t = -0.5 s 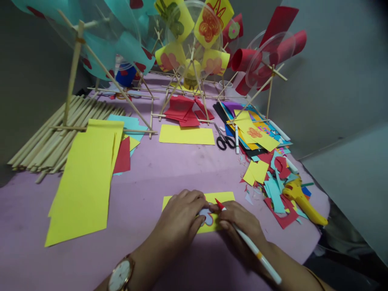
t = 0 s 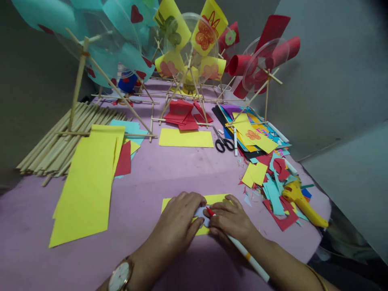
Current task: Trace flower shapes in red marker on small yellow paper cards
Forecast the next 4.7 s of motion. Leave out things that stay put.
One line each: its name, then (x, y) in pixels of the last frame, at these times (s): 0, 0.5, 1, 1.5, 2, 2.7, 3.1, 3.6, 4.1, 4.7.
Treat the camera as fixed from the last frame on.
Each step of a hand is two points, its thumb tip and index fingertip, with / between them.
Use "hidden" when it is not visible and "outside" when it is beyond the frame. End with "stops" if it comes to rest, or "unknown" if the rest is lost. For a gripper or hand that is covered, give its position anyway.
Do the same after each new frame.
white marker with red tip: (238, 245) (238, 241) (238, 239) (240, 236) (233, 207) (225, 208) stops
left hand: (201, 218)/(207, 209) (197, 237)/(205, 233) (222, 254)/(209, 227) (221, 247)/(213, 222) (222, 244)/(210, 221) (220, 243)/(210, 219) stops
right hand: (206, 225)/(207, 227) (207, 225)/(208, 227) (211, 223)/(210, 228) (212, 221)/(211, 229) (207, 201)/(205, 212) (203, 215)/(201, 217) (202, 215)/(198, 217) (200, 213)/(197, 221) (201, 211)/(197, 221) (200, 209)/(201, 216)

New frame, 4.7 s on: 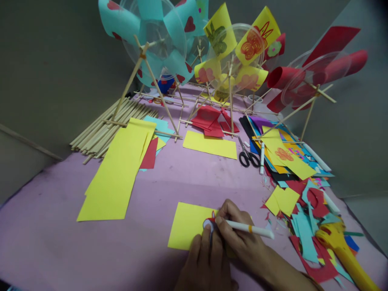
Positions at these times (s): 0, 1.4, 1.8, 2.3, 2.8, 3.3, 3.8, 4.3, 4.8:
white marker with red tip: (242, 227) (245, 228) (245, 228) (248, 226) (247, 227) (251, 224) (244, 232) (245, 230) (258, 250)
right hand: (216, 222)/(216, 230) (220, 224)/(216, 225) (221, 229)/(211, 231) (224, 215)/(225, 227) (221, 218)/(222, 226) (225, 212)/(228, 225) (218, 219)/(221, 231) (219, 218)/(221, 230) (232, 233)/(223, 235)

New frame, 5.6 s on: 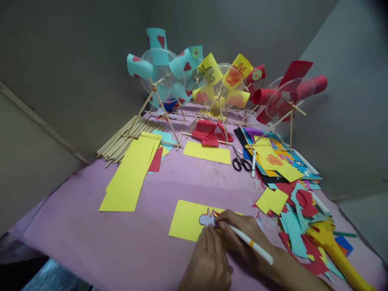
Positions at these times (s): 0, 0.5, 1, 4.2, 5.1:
white marker with red tip: (243, 237) (236, 217) (233, 231) (235, 219) (233, 224)
right hand: (222, 223)/(217, 228) (214, 207)/(213, 215) (212, 222)/(207, 225) (216, 214)/(218, 220) (213, 218)/(216, 224)

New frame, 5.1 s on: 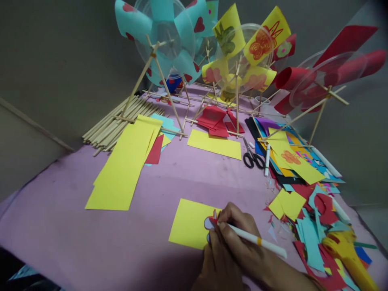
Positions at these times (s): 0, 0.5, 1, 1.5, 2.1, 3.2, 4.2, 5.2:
white marker with red tip: (247, 236) (246, 235) (244, 234) (244, 234) (242, 235) (241, 237) (243, 239) (240, 233)
left hand: (249, 263)/(229, 238) (235, 253)/(228, 236) (233, 253)/(229, 235) (230, 250)/(229, 234) (230, 253)/(231, 233) (244, 267)/(231, 237) (243, 271)/(231, 242) (244, 274)/(232, 246)
right hand: (222, 225)/(226, 234) (219, 223)/(224, 232) (218, 224)/(220, 232) (218, 225)/(219, 232) (216, 226)/(218, 233) (218, 234)/(220, 237) (220, 237)/(223, 243) (218, 234)/(218, 238)

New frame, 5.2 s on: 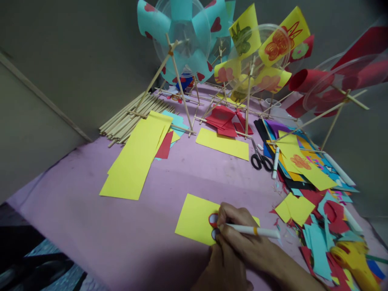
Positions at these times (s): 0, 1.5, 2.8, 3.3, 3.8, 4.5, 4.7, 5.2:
white marker with red tip: (246, 230) (250, 231) (253, 229) (253, 227) (253, 219) (279, 209) (313, 242) (271, 266)
left hand: (246, 271)/(235, 243) (249, 271)/(236, 244) (248, 267)/(235, 241) (249, 268)/(236, 241) (249, 271)/(234, 238) (224, 232)/(227, 232) (221, 223)/(228, 230) (225, 220)/(223, 232)
right hand: (223, 229)/(222, 233) (226, 232)/(229, 234) (229, 227)/(233, 232) (228, 224)/(230, 230) (227, 218)/(231, 223) (254, 202)/(259, 205) (271, 220)/(278, 225) (241, 242)/(242, 251)

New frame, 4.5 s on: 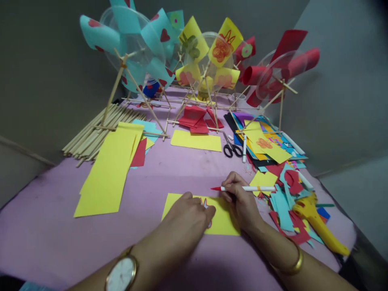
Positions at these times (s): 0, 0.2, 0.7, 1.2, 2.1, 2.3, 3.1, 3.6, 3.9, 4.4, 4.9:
white marker with red tip: (244, 188) (267, 207) (243, 236) (236, 237) (228, 239) (229, 239) (229, 244) (228, 245) (230, 245) (232, 247) (235, 249)
left hand: (207, 221)/(209, 220) (202, 213)/(209, 217) (206, 210)/(205, 220) (207, 210)/(211, 218) (204, 212)/(217, 208) stops
right hand: (225, 188)/(229, 189) (239, 199)/(243, 201) (219, 224)/(220, 232) (213, 224)/(211, 230) (208, 222)/(207, 230) (208, 222)/(206, 231) (206, 228)/(208, 234) (205, 228)/(209, 236) (206, 227)/(209, 237) (210, 236)/(209, 240) (213, 237)/(211, 239)

